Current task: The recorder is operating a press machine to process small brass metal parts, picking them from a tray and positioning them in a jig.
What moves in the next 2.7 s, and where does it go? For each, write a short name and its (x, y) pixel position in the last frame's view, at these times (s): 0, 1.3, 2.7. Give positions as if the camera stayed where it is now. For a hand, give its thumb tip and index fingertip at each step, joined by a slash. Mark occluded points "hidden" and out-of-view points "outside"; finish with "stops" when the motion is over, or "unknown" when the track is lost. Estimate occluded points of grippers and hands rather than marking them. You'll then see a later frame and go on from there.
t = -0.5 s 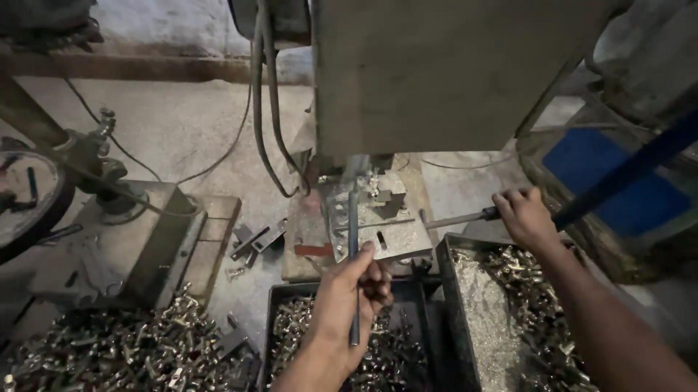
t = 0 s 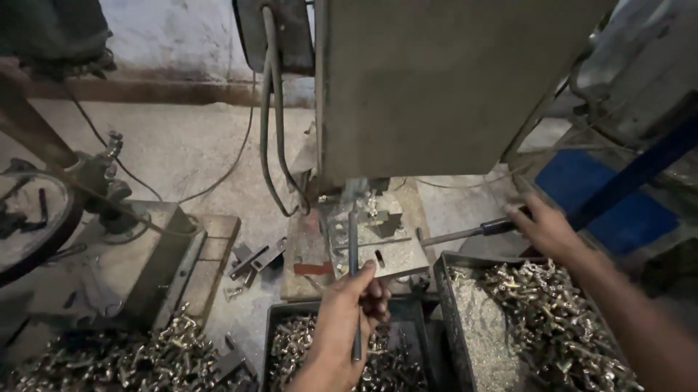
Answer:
dark steel lever rod: (354, 283) (328, 242) (352, 284)
steel lever with dark grip: (476, 231) (480, 205) (473, 237)
small brass part: hidden (462, 275) (371, 201)
left hand: (368, 267)/(371, 290) (333, 269)/(338, 273) (364, 265)/(367, 291)
right hand: (510, 209)/(516, 202) (447, 293)/(448, 285) (494, 220)/(498, 224)

